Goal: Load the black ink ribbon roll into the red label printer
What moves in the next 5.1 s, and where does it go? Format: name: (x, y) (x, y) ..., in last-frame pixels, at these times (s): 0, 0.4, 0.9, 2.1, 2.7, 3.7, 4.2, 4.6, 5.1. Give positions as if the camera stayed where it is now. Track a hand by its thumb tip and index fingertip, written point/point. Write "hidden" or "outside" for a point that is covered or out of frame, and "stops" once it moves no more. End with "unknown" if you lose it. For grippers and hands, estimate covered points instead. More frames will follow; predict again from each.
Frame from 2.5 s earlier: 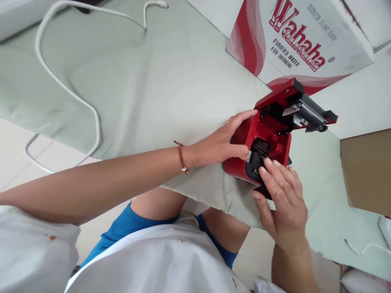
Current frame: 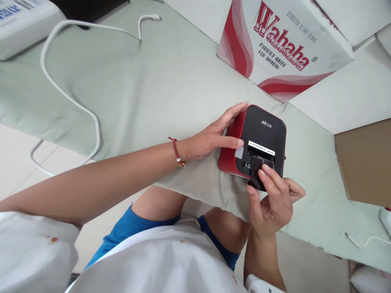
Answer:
black ink ribbon roll with white core: (260, 168) (260, 169) (253, 146) (313, 187) (295, 192) stops
black ink ribbon roll with white core: (281, 156) (281, 156) (281, 156) (281, 156) hidden (300, 157) (262, 136) (254, 143) (254, 143)
left hand: (244, 148)/(255, 106) (246, 154)/(254, 101) (244, 152)/(255, 111) (244, 152)/(255, 114) (243, 152)/(255, 114) (243, 151)/(255, 115) (243, 150)/(257, 115) (242, 150)/(257, 111) (245, 140)/(260, 120)
right hand: (251, 183)/(257, 172) (253, 182)/(258, 170) (297, 176)/(275, 163) (314, 189)/(314, 181) unknown

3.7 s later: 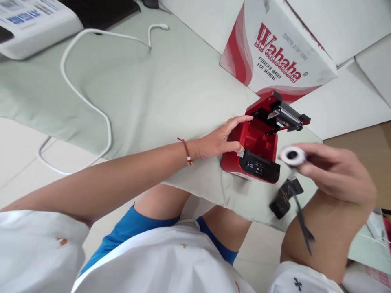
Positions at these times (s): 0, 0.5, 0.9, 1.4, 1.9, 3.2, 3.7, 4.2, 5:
black ink ribbon roll with white core: (294, 187) (294, 187) (294, 187) (294, 187) (294, 187) (294, 187) (294, 187) (294, 187) (280, 186)
black ink ribbon roll with white core: (293, 157) (259, 139) (253, 144) (253, 144) (253, 144) (253, 144) (257, 141) (312, 150) (286, 171)
left hand: (243, 152)/(254, 120) (243, 151)/(256, 120) (242, 151)/(255, 117) (247, 141)/(259, 125) (249, 146)/(255, 140) (245, 156)/(253, 115) (245, 150)/(253, 119) stops
right hand: (292, 166)/(283, 151) (261, 143)/(255, 134) (269, 137)/(267, 121) (286, 153)/(272, 142) (272, 162)/(265, 150) (276, 174)/(267, 164) (258, 143)/(253, 134) (307, 160)/(312, 147) (279, 181)/(280, 175)

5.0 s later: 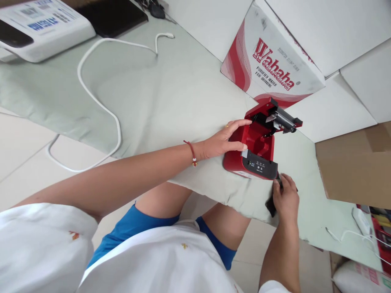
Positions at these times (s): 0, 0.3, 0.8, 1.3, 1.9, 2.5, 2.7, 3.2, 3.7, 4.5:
black ink ribbon roll with white core: (277, 186) (287, 186) (307, 185) (257, 140) (253, 147) (266, 171) (267, 176) (266, 176) (264, 166) (263, 169)
left hand: (246, 148)/(253, 124) (246, 148)/(253, 124) (246, 149)/(254, 125) (247, 150)/(254, 125) (248, 150)/(254, 124) (255, 179)/(266, 172) (253, 184)/(262, 185) (254, 175)/(264, 174) (250, 173)/(277, 172) (246, 156)/(252, 118)
right hand: (276, 181)/(277, 176) (292, 186)/(293, 178) (300, 192)/(298, 178) (259, 146)/(254, 134) (298, 123)/(296, 114) (286, 141)/(288, 128) (276, 155)/(276, 141) (271, 166)/(264, 155) (271, 165)/(265, 155) (258, 186)/(260, 168)

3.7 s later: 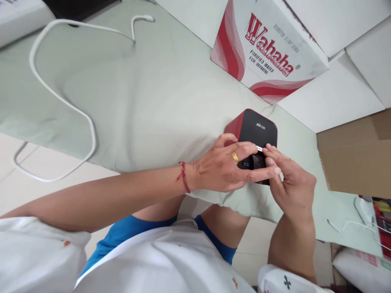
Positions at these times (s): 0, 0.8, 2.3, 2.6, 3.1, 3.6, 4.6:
black ink ribbon roll with white core: (259, 164) (257, 169) (274, 149) (284, 179) (261, 199) stops
black ink ribbon roll with white core: hidden hidden hidden hidden hidden (338, 190) (248, 146)
left hand: (245, 172)/(274, 170) (240, 153)/(246, 110) (240, 150)/(247, 118) (239, 149)/(246, 120) (240, 149)/(246, 120) (240, 148)/(247, 123) (241, 150)/(248, 124)
right hand: (268, 162)/(262, 151) (255, 185)/(256, 166) (279, 161)/(282, 148) (286, 178)/(286, 175) (256, 158)/(258, 145) (325, 190)/(316, 172) (292, 120)/(284, 113)

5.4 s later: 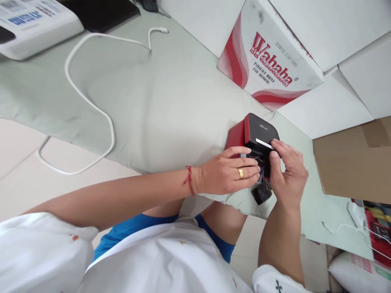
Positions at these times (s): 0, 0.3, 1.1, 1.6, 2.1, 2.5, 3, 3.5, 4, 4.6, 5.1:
black ink ribbon roll with white core: (263, 190) (263, 190) (263, 190) (263, 190) (263, 190) (263, 190) (263, 190) (263, 190) (263, 190) (263, 190) (278, 181)
black ink ribbon roll with white core: (257, 161) (257, 172) (256, 174) (254, 169) (252, 165) (251, 165) (252, 163) (252, 149) (256, 143) (277, 173) (278, 166)
left hand: (249, 180)/(257, 184) (249, 182)/(253, 186) (246, 173)/(265, 161) (250, 173)/(263, 149) (251, 162)/(258, 130) (248, 157)/(251, 117) (243, 152)/(247, 115) (241, 155)/(244, 123) stops
right hand: (274, 153)/(270, 141) (265, 163)/(262, 147) (263, 162)/(259, 148) (264, 163)/(260, 148) (250, 180)/(252, 162) (248, 180)/(252, 163) (248, 179)/(250, 164) (260, 150)/(253, 145) (256, 146)/(254, 139) (263, 168)/(261, 163) (273, 179)/(278, 172)

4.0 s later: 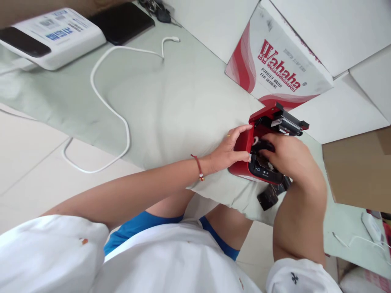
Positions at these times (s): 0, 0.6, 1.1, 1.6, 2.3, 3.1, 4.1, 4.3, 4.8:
black ink ribbon roll with white core: (279, 186) (279, 186) (284, 185) (322, 225) (279, 148) (260, 151) (259, 153) stops
black ink ribbon roll with white core: (263, 146) (285, 178) (286, 171) (286, 171) (286, 171) (286, 171) (286, 171) (286, 171) (278, 175)
right hand: (263, 150)/(261, 143) (270, 172)/(268, 166) (280, 184)/(285, 177) (315, 224)/(309, 209) (278, 153)/(276, 140) (259, 151)/(253, 146) (268, 151)/(261, 143) (285, 166)/(277, 153) (272, 177)/(272, 166)

